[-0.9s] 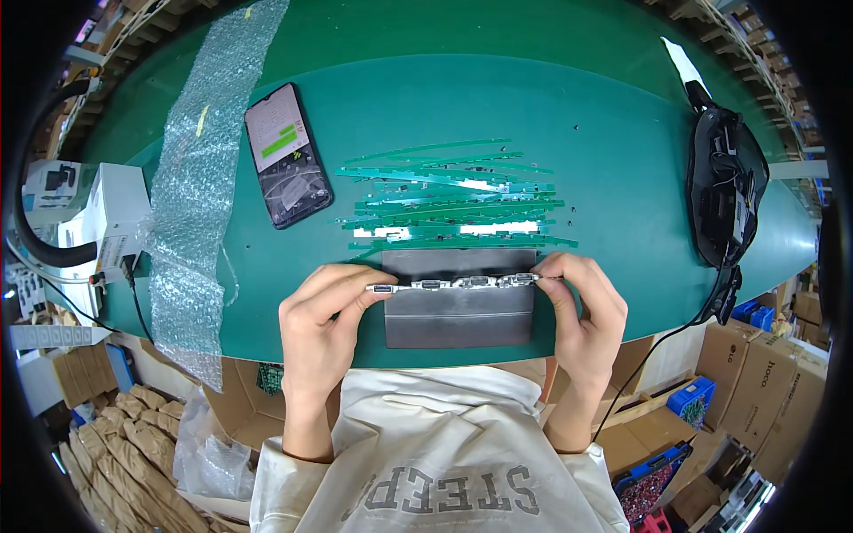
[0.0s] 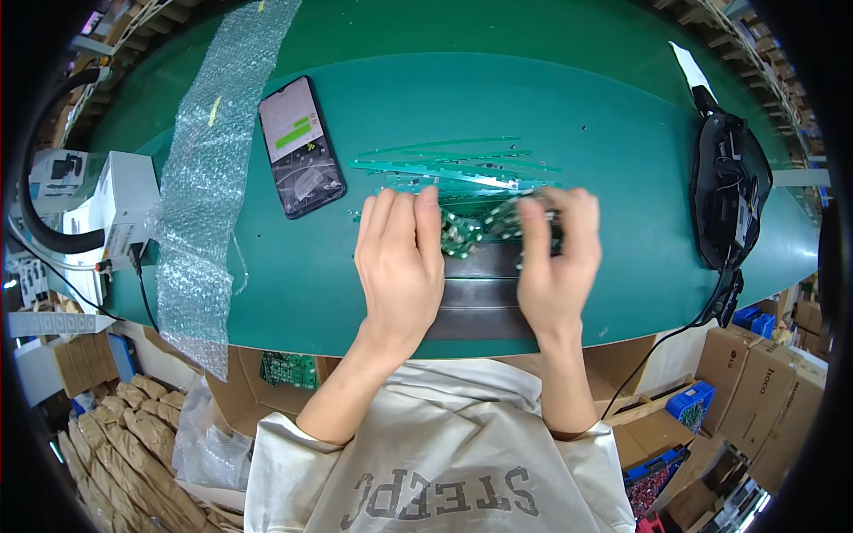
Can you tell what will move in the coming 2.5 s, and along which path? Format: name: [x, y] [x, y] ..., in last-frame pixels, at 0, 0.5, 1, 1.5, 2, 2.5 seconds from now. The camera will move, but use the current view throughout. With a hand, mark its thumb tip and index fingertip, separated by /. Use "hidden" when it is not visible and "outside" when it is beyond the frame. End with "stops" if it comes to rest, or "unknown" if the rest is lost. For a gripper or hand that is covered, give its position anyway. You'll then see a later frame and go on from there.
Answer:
green circuit boards: [509, 219] [512, 220] [504, 228] [548, 280] [525, 360] [578, 378]
green circuit boards: [456, 235] [449, 245] [448, 255] [393, 262] [519, 383] hidden
left hand: [432, 197]/[425, 220] [440, 202]/[417, 223] [438, 231]/[418, 233] [322, 184]/[372, 235] [495, 317]/[497, 287] [424, 293]/[433, 277]
right hand: [517, 205]/[527, 200] [500, 211]/[512, 203] [491, 219]/[504, 214] [582, 234]/[557, 232] [539, 339]/[518, 309] [597, 368]/[593, 353]

